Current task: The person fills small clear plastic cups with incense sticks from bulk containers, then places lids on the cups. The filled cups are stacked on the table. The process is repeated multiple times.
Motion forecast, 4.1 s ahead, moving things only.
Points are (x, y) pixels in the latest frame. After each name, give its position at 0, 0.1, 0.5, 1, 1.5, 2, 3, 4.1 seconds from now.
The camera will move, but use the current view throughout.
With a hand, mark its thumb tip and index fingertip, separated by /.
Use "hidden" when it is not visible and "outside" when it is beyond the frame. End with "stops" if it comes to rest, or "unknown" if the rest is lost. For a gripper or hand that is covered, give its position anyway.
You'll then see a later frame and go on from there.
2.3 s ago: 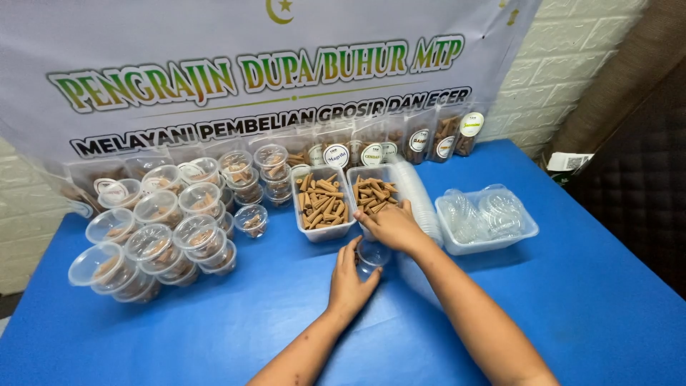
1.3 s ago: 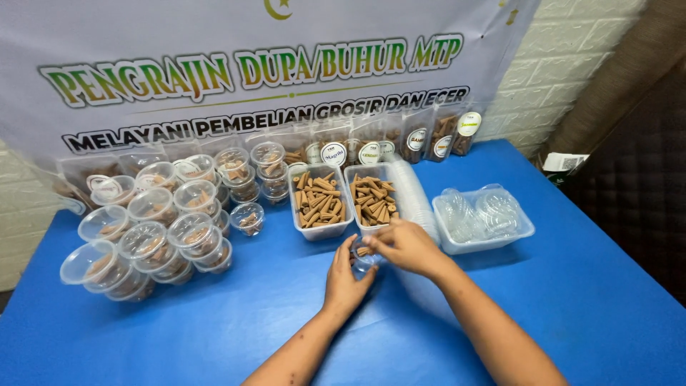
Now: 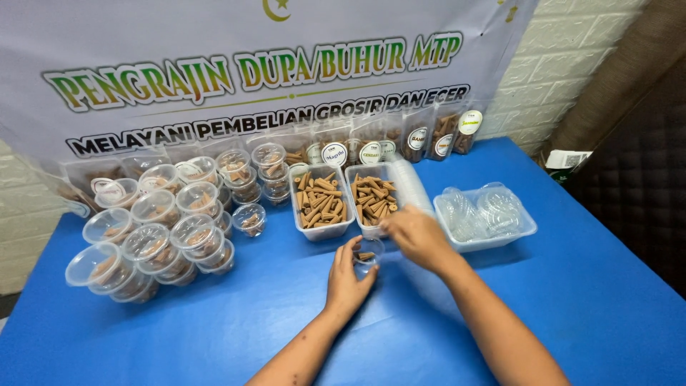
right hand: (384, 225)/(384, 234) (390, 213)/(395, 226) (365, 216)/(385, 235) (359, 219)/(381, 235) (358, 220)/(379, 235) (361, 221)/(382, 234) (372, 263)/(377, 262) (362, 261)/(378, 265)

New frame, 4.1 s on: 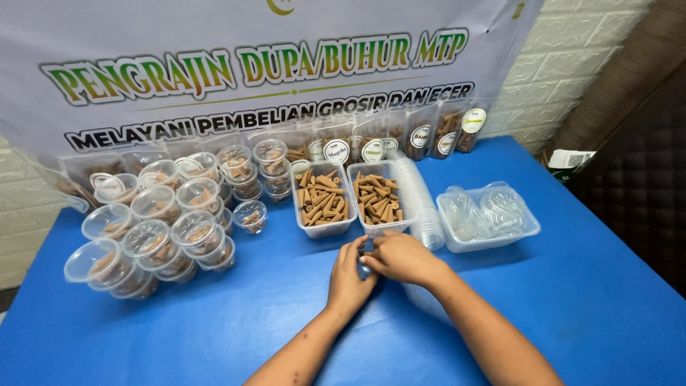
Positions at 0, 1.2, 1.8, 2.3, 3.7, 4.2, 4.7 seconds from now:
brown incense cone: hidden hidden (384, 207) (367, 254) (373, 257) stops
right hand: (365, 259)/(380, 263) (373, 205)/(385, 224) (387, 210)/(386, 200) (372, 260)/(372, 256) (385, 207)/(395, 225) (374, 214)/(389, 230) (386, 205)/(384, 216)

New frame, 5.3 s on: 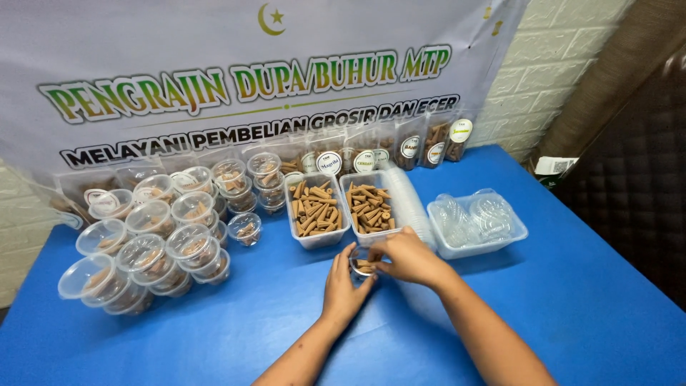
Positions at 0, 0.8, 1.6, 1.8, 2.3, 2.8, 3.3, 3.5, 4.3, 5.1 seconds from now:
small clear plastic cup: (363, 263) (362, 265) (375, 263) (405, 252) (481, 240) (481, 240) (480, 241) (476, 243) (372, 268) (372, 273)
round clear plastic lid: hidden hidden hidden hidden hidden hidden (499, 219) (500, 220) (413, 232) (375, 257)
brown incense cone: (366, 263) (362, 264) (376, 265) (406, 255) (484, 244) (484, 244) (484, 245) (480, 247) (368, 272) (374, 272)
left hand: (374, 277)/(354, 244) (371, 278)/(355, 244) (373, 281)/(364, 249) (403, 274)/(391, 235) (478, 258)/(468, 220) (489, 256)/(470, 220) (488, 257)/(469, 222) (484, 259)/(465, 223) (379, 271)/(359, 242) (375, 256)/(377, 249)
right hand: (372, 267)/(371, 263) (366, 266)/(371, 267) (373, 279)/(380, 243) (403, 270)/(412, 230) (479, 255)/(490, 218) (513, 230)/(526, 214) (504, 232)/(518, 215) (510, 230)/(514, 217) (408, 228)/(412, 223) (385, 254)/(382, 248)

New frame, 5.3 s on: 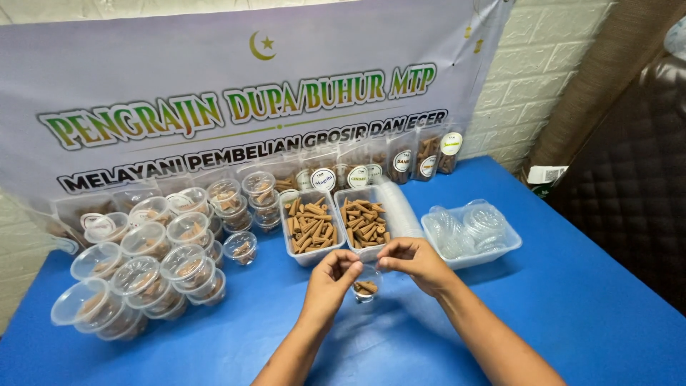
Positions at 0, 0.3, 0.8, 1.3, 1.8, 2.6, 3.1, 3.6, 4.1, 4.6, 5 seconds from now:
left hand: (360, 265)/(357, 260) (361, 263)/(358, 256) (375, 270)/(369, 260) (373, 268)/(371, 260) (363, 261)/(361, 256) (362, 265)/(358, 257) (361, 274)/(357, 265) (361, 276)/(349, 260) (352, 271)/(351, 261) (353, 279)/(349, 261) (352, 272)/(348, 263)
right hand: (380, 263)/(379, 258) (379, 268)/(376, 259) (379, 270)/(380, 262) (374, 270)/(374, 260) (376, 267)/(377, 258) (382, 263)/(380, 247) (383, 281)/(383, 273) (378, 278)/(380, 268) (374, 278)/(368, 261) (371, 286)/(365, 260) (364, 296)/(360, 262)

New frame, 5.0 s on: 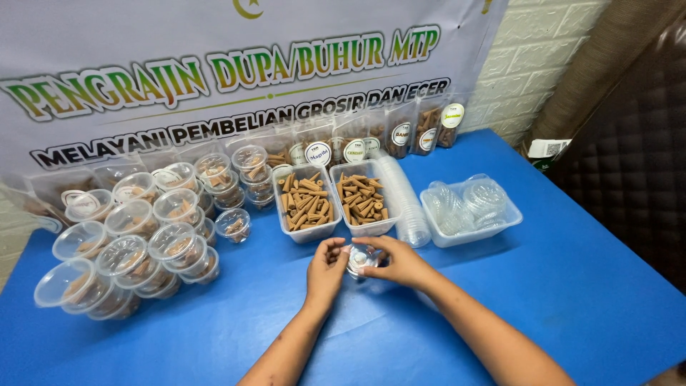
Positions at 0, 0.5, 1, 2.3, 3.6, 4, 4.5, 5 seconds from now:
small clear plastic cup: (361, 263) (361, 260) (360, 260) (360, 260) (264, 255) (265, 231) (263, 221) (264, 218)
round clear plastic lid: (362, 256) (363, 253) (360, 256) (360, 255) (265, 249) (266, 226) (264, 216) (263, 213)
left hand: (348, 249)/(344, 240) (346, 250)/(345, 244) (347, 251)/(346, 250) (360, 271)/(353, 238) (259, 274)/(247, 252) (266, 250)/(250, 228) (269, 243)/(254, 222) (267, 242)/(252, 222)
right hand: (360, 274)/(355, 239) (358, 269)/(361, 238) (357, 272)/(355, 235) (372, 264)/(362, 234) (279, 269)/(287, 246) (268, 259)/(286, 229) (261, 245)/(278, 216) (264, 244)/(280, 218)

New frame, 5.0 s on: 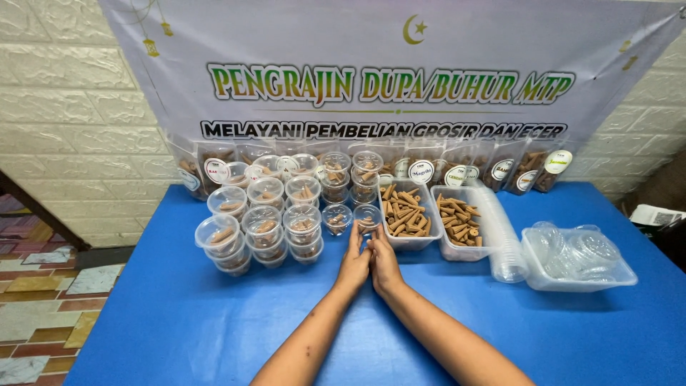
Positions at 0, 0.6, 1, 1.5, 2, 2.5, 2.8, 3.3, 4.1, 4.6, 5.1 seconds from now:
small clear plastic cup: hidden hidden (519, 272) (519, 272) (518, 284) (465, 277) (460, 275) stops
brown incense cone: hidden hidden hidden hidden hidden hidden hidden hidden hidden (486, 222) (458, 272)
left hand: (364, 243)/(352, 221) (374, 258)/(362, 236) (445, 295)/(435, 265) (498, 289)/(494, 262) (503, 302)/(499, 268) (467, 295)/(450, 258) stops
right hand: (366, 243)/(379, 223) (366, 248)/(375, 232) (471, 287)/(474, 267) (517, 296)/(533, 273) (518, 298)/(535, 279) (474, 284)/(475, 266) (482, 278)/(486, 254) (468, 230)/(471, 236) (474, 225)/(475, 228) (482, 232)/(483, 220) (463, 275)/(460, 267)

